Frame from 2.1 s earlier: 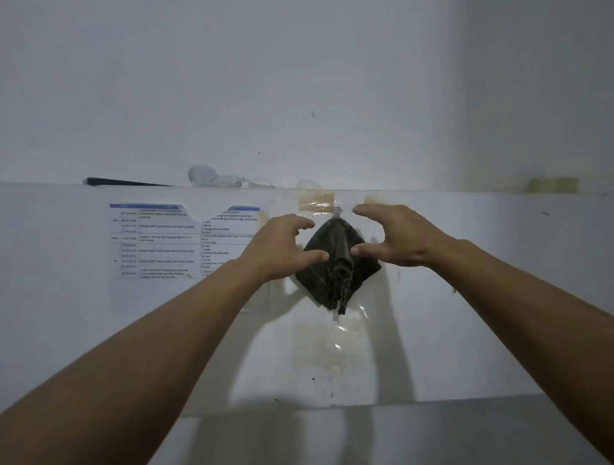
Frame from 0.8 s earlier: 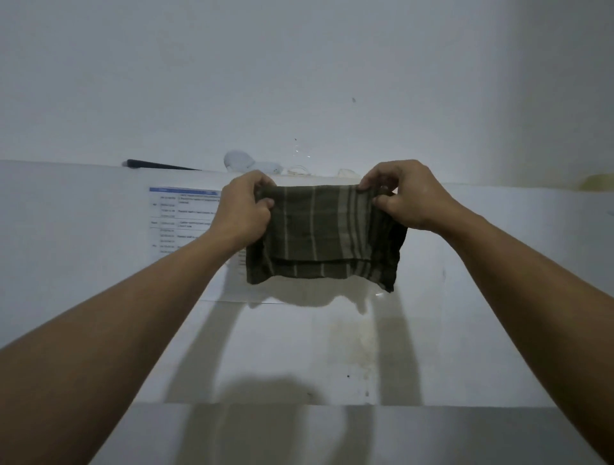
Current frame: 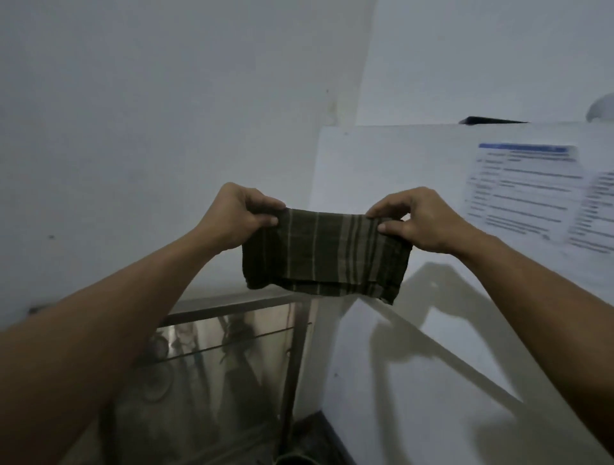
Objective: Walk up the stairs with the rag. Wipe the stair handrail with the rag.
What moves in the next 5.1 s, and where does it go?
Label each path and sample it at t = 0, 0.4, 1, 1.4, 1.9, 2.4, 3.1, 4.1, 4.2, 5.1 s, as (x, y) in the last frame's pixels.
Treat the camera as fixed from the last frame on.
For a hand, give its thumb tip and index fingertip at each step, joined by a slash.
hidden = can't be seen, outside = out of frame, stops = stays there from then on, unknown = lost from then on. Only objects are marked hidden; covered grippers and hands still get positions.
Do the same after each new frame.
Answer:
green plaid rag: (326, 253) (108, 252) outside outside hidden hidden hidden hidden hidden hidden
left hand: (275, 218)/(283, 206) (17, 223)/(30, 210) outside unknown
right hand: (380, 230)/(369, 218) (169, 217)/(154, 211) outside outside unknown

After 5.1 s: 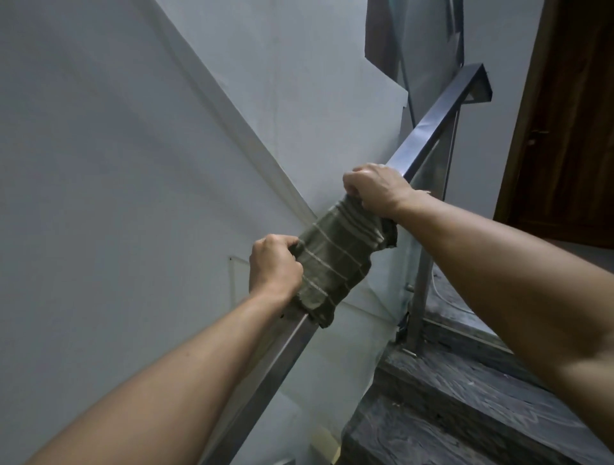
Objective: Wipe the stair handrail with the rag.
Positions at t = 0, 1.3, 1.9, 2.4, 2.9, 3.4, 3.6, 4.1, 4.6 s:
green plaid rag: (338, 254) (339, 256) (338, 255) (335, 259) (333, 265) (304, 308) (287, 328) (217, 430) outside
left hand: (284, 259)/(303, 248) (332, 285)/(306, 253) (331, 287)/(304, 256) (333, 288)/(303, 259) (329, 290)/(300, 263) (297, 340)/(266, 307) (280, 366)/(248, 330) outside/(168, 434) outside
right hand: (364, 187)/(354, 192) (363, 248)/(335, 217) (365, 257)/(339, 213) (357, 259)/(341, 218) (354, 265)/(329, 229) (328, 307)/(302, 265) (314, 329)/(287, 283) (244, 439)/(226, 366) outside

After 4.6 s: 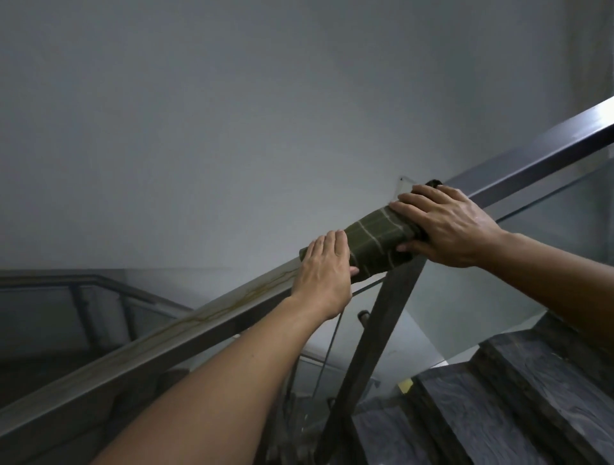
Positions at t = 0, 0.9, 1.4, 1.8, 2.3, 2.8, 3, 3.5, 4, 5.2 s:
green plaid rag: (376, 239) (234, 311) (174, 344) (125, 365) (63, 398) (9, 426) outside outside outside outside
left hand: (357, 265)/(346, 229) (211, 336)/(201, 294) (152, 370)/(144, 327) (106, 394)/(102, 352) (47, 423)/(44, 381) outside outside outside outside outside
right hand: (396, 246)/(393, 205) (248, 324)/(256, 276) (181, 357)/(199, 308) (127, 383)/(154, 333) (59, 418)/(92, 364) (2, 445)/(43, 391) outside outside outside outside

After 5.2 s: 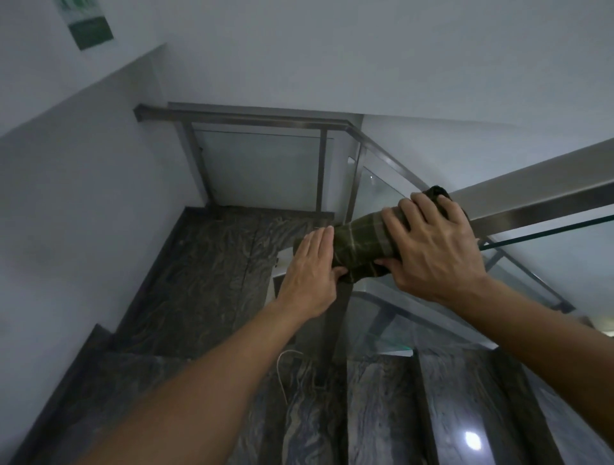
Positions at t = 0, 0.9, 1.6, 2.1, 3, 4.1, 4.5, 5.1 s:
green plaid rag: (363, 242) (273, 277) (207, 290) (250, 230) (284, 252) (272, 264) (278, 281) (278, 318)
left hand: (344, 264)/(328, 224) (262, 306)/(277, 293) (194, 292)/(210, 292) (237, 227)/(252, 229) (274, 246)/(302, 240) (277, 260)/(289, 256) (273, 272)/(283, 270) (267, 299)/(282, 311)
right hand: (377, 258)/(396, 217) (277, 291)/(263, 255) (208, 303)/(214, 281) (249, 240)/(254, 223) (268, 272)/(292, 251) (257, 257)/(280, 276) (278, 284)/(284, 302) (279, 320)/(285, 345)

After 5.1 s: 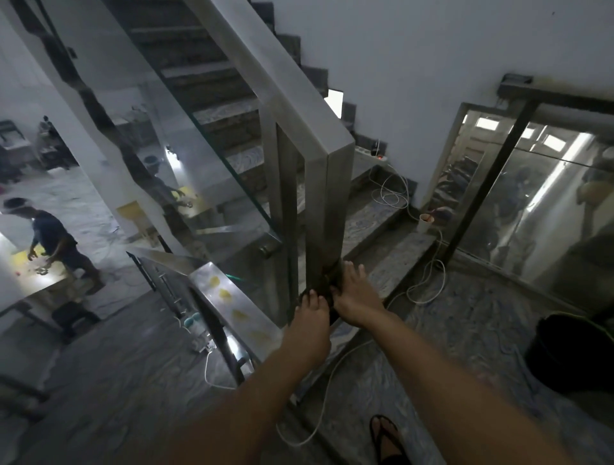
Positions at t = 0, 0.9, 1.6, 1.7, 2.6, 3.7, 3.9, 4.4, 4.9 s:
green plaid rag: (328, 290) (291, 331) (262, 333) (261, 334) (236, 300) (241, 324) (253, 339) (290, 399) (349, 428)
left hand: (325, 329)/(319, 291) (272, 334)/(256, 317) (246, 318)/(242, 294) (245, 314)/(242, 292) (224, 280)/(219, 259) (218, 316)/(202, 301) (229, 333)/(218, 317) (275, 397)/(287, 389) (334, 416)/(331, 411)
right hand: (329, 286)/(340, 261) (311, 337)/(309, 307) (276, 357)/(268, 331) (275, 356)/(266, 329) (233, 348)/(245, 319) (252, 379)/(253, 341) (265, 393)/(262, 357) (338, 432)/(302, 407) (388, 413)/(362, 397)

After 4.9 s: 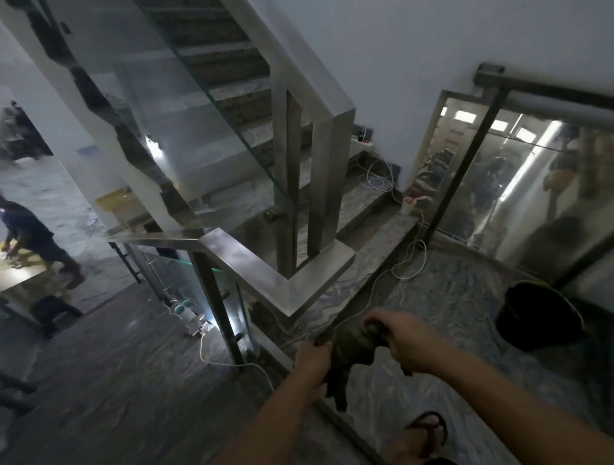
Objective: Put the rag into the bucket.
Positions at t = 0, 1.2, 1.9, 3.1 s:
green plaid rag: (349, 353) (502, 217) (541, 177) (552, 300)
left hand: (336, 345)/(332, 346) (480, 197)/(481, 198) (518, 165)/(521, 164) (537, 291)/(534, 292)
right hand: (381, 337)/(360, 326) (548, 215)/(539, 203) (569, 186)/(573, 184) (571, 313)/(568, 314)

